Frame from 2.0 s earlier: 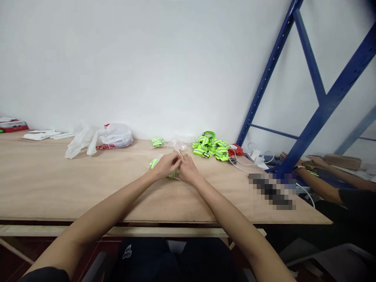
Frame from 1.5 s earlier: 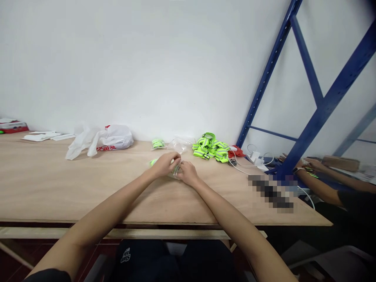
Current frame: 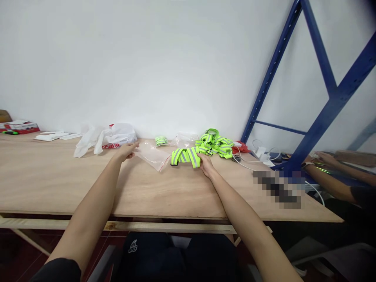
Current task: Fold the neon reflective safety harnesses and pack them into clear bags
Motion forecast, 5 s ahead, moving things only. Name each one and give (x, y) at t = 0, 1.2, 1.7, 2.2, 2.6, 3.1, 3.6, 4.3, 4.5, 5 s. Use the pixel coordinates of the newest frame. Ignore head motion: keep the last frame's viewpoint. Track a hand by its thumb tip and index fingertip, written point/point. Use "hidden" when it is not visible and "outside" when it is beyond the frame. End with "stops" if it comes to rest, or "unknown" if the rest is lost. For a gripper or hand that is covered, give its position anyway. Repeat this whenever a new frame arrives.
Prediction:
neon reflective safety harness: (186, 157) (184, 160) (178, 162) (175, 160) (176, 166) (174, 166) (176, 165) (182, 178) (181, 178) (180, 176)
clear plastic bag: (152, 154) (167, 140) stops
left hand: (141, 142)/(138, 145) (152, 151)/(154, 145) (178, 163)/(179, 158) (163, 143)/(164, 143) (169, 150)/(169, 146) (185, 179)/(177, 175) (170, 151)/(158, 155) (180, 167)/(177, 170) (177, 172)/(173, 174) (177, 158)/(175, 162)
right hand: (196, 153)/(195, 154) (193, 156)/(192, 156) (191, 163)/(190, 154) (206, 152)/(207, 149) (188, 158)/(191, 162) (186, 162)/(190, 166) (203, 148)/(202, 151) (182, 166)/(181, 166) (181, 167)/(182, 166) (181, 164)/(176, 162)

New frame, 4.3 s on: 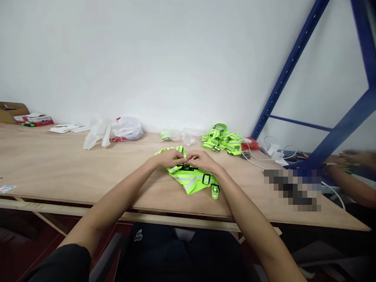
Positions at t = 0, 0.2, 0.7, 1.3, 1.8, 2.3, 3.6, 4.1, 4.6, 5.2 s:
neon reflective safety harness: (188, 174) (187, 174) (185, 171) (186, 171) (186, 171) (187, 166) (192, 167) (195, 163) (190, 154) (181, 175)
left hand: (186, 163)/(183, 165) (182, 167)/(179, 169) (183, 154)/(180, 157) (182, 151)/(179, 155) (181, 153)/(179, 157) (176, 145)/(174, 147) (187, 169)/(189, 149) unknown
right hand: (188, 162)/(187, 161) (187, 162)/(188, 162) (187, 160)/(182, 157) (188, 162)/(182, 154) (190, 162)/(183, 157) (198, 148)/(200, 145) (195, 150)/(195, 148) (201, 146)/(201, 147) (201, 149)/(198, 146) (186, 171)/(182, 169)

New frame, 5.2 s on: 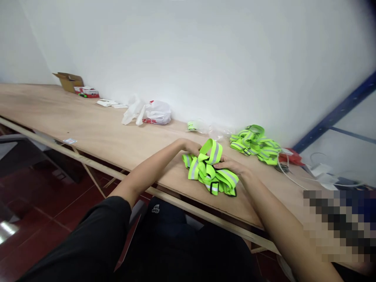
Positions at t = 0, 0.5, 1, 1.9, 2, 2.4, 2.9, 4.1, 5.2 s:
neon reflective safety harness: (210, 168) (256, 130) (270, 143) hidden hidden hidden hidden hidden hidden
neon reflective safety harness: (193, 126) (193, 126) (193, 126) (191, 124) (190, 124) (186, 129) (196, 135) (210, 147) (210, 153)
clear plastic bag: (193, 125) (193, 125) (193, 125) (192, 124) (191, 124) (187, 129) (198, 139) (216, 152) (215, 156)
left hand: (206, 158)/(209, 155) (188, 139)/(190, 136) (192, 134)/(192, 133) (192, 130)/(192, 130) (191, 128)/(191, 128) (187, 125)/(185, 128) (200, 142)/(197, 144) (224, 159)/(218, 162) (220, 154)/(215, 157)
right hand: (216, 165)/(210, 162) (248, 131)/(266, 123) (236, 156)/(235, 151) (220, 161)/(217, 161) (219, 158)/(216, 159) (195, 141)/(195, 141) (204, 139)/(203, 146) (222, 155)/(219, 158) (218, 159)/(213, 151)

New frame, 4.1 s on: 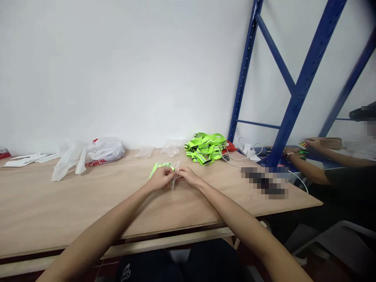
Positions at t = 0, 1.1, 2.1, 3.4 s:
neon reflective safety harness: (162, 168) (166, 173) (175, 165) (178, 169)
clear plastic bag: (167, 172) (168, 175) (167, 165) (153, 151)
left hand: (176, 174)/(173, 179) (171, 172)/(168, 176) (162, 164)/(164, 162) (174, 177)/(175, 163)
right hand: (173, 172)/(173, 175) (174, 176)/(167, 170) (183, 161)/(184, 163) (185, 164)/(183, 161)

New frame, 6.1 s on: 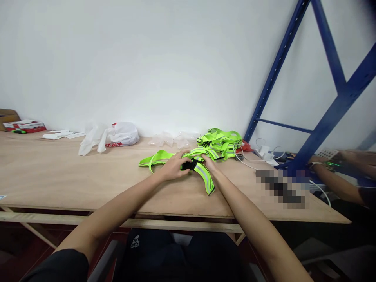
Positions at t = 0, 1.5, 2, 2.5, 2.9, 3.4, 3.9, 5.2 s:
neon reflective safety harness: (185, 165) (182, 164) (180, 166) (185, 166) (184, 168) (192, 189) (188, 188) (218, 149)
left hand: (189, 170)/(193, 163) (179, 169)/(189, 159) (177, 160)/(182, 155) (184, 186)/(185, 157) (191, 175)/(195, 156) (195, 175)/(203, 171) (206, 192)/(209, 175) (178, 161)/(179, 157)
right hand: (199, 151)/(194, 156) (195, 162)/(195, 161) (203, 155)/(201, 153) (195, 159)/(194, 154) (193, 157)/(192, 162) (208, 150)/(206, 151) unknown

